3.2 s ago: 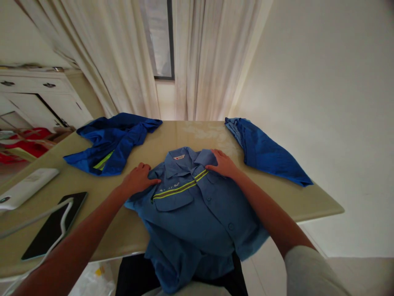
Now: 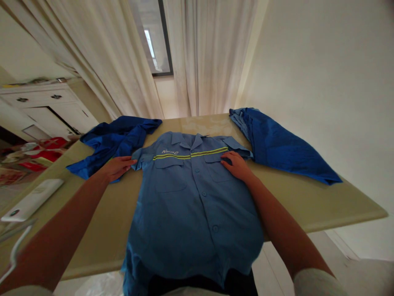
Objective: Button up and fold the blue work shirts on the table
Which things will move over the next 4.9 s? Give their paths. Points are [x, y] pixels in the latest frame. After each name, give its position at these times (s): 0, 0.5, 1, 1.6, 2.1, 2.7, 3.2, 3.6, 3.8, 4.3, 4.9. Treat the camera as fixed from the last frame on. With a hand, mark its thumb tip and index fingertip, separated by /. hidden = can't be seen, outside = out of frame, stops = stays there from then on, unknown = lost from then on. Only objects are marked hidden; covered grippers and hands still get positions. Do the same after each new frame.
left hand: [139, 159]/[134, 160] [124, 151]/[127, 153] [123, 159]/[115, 152] [180, 136]/[177, 134] [185, 142]/[186, 134] [183, 145]/[186, 143] [180, 140]/[183, 136] [178, 133]/[181, 130] [177, 138]/[179, 135] [177, 136]/[184, 131] [180, 136]/[187, 132]
right hand: [221, 161]/[220, 158] [222, 161]/[220, 158] [220, 161]/[219, 158] [216, 162]/[223, 169] [216, 161]/[223, 168] [216, 154]/[217, 157] [204, 145]/[203, 141] [208, 136]/[211, 137] [209, 137]/[208, 135] [204, 144]/[200, 130] [196, 137]/[200, 136]

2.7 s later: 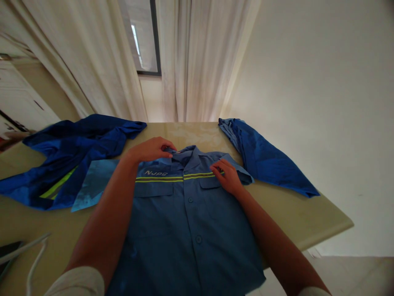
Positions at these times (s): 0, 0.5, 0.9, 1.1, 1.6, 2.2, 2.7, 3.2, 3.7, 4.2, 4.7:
blue short-sleeved work shirt with yellow chest stripes: [187, 220] [187, 215] [188, 215] [188, 216] [188, 215] [188, 214] [188, 215] [187, 216] [187, 217] [188, 216] [182, 201]
left hand: [173, 156]/[176, 153] [171, 151]/[173, 145] [167, 141]/[170, 138] [166, 146]/[168, 142] [166, 145]/[174, 139] [170, 145]/[178, 141] [174, 140]/[177, 137] [171, 136]/[170, 130] [175, 152]/[176, 148] [175, 151]/[175, 146] [169, 141]/[171, 136]
right hand: [210, 167]/[209, 169] [197, 156]/[195, 151] [201, 147]/[204, 148] [201, 148]/[201, 145] [196, 155]/[192, 139] [188, 147]/[193, 146] [193, 152]/[194, 142] [197, 145]/[198, 137] [197, 153]/[196, 148] [190, 156]/[194, 152] [180, 152]/[187, 143]

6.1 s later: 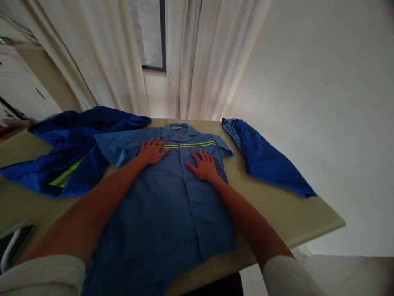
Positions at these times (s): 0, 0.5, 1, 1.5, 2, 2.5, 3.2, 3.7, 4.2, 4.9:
blue short-sleeved work shirt with yellow chest stripes: [177, 181] [175, 185] [171, 196] [169, 198] [169, 198] [169, 203] [173, 198] [174, 199] [177, 202] [181, 211]
left hand: [167, 150]/[164, 142] [160, 201]/[161, 181] [70, 279]/[93, 244] [126, 269]/[132, 258] [177, 256]/[182, 247] [188, 264]/[189, 249] [177, 268]/[191, 261] [180, 269]/[197, 257] [213, 273]/[218, 259] [161, 268]/[162, 241]
right hand: [186, 165]/[192, 153] [202, 164]/[198, 160] [229, 240]/[220, 228] [236, 204]/[228, 203] [232, 188]/[222, 184] [238, 180]/[229, 177] [238, 205]/[230, 178] [260, 218]/[257, 193] [268, 245]/[254, 219] [280, 264]/[258, 233]

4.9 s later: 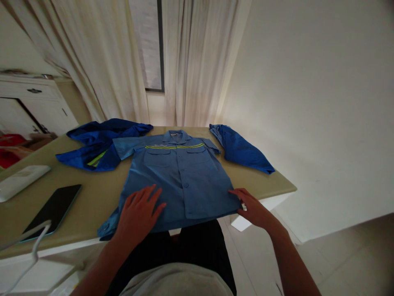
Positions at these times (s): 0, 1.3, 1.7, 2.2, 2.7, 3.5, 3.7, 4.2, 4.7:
left hand: [162, 205]/[163, 194] [175, 156]/[178, 155] [180, 152]/[179, 153] [180, 150]/[180, 150] [182, 155]/[183, 159] [182, 161]/[182, 165] [185, 165]/[184, 169] [192, 178]/[185, 179] [194, 173]/[189, 176]
right hand: [242, 209]/[228, 191] [180, 157]/[180, 158] [181, 155]/[180, 157] [182, 155]/[182, 157] [185, 156]/[185, 156] [185, 169]/[185, 169] [188, 166]/[187, 166] [189, 191]/[190, 189] [191, 184]/[194, 187]

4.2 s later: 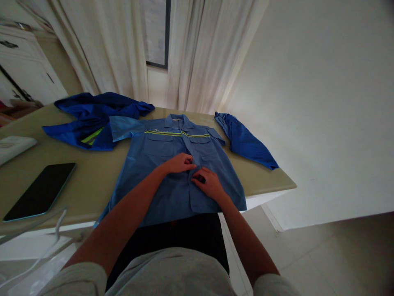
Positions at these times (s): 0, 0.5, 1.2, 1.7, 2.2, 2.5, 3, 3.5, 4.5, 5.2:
blue short-sleeved work shirt with yellow chest stripes: [181, 164] [181, 165] [180, 165] [180, 171] [179, 174] [180, 174] [179, 172] [179, 171] stops
left hand: [198, 167]/[189, 168] [200, 162]/[194, 165] [197, 163]/[199, 163] [195, 179]/[198, 172] [196, 183]/[203, 172] [195, 182]/[202, 172] [195, 182]/[201, 173] [191, 169]/[196, 168] [186, 150]/[184, 150] [183, 152]/[183, 150]
right hand: [193, 180]/[194, 178] [195, 173]/[197, 176] [202, 170]/[201, 170] [208, 156]/[208, 154] [221, 138]/[221, 138] [239, 129]/[241, 129] [201, 140]/[200, 135] [188, 141]/[186, 139] [192, 136]/[191, 135] [191, 150]/[190, 148]

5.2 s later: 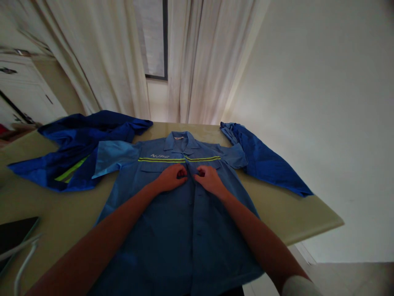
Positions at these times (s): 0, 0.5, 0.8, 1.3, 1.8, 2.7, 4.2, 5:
left hand: [186, 178]/[186, 175] [185, 176]/[186, 176] [184, 177]/[187, 176] [181, 177]/[186, 176] [183, 179]/[184, 177] [184, 177]/[184, 176] [189, 201]/[190, 201] [190, 200]/[191, 199]
right hand: [195, 175]/[195, 172] [190, 177]/[188, 175] [189, 177]/[187, 177] [188, 179]/[186, 177] [187, 178]/[186, 177] [186, 175]/[186, 175] [198, 194]/[196, 195] [196, 197]/[197, 194]

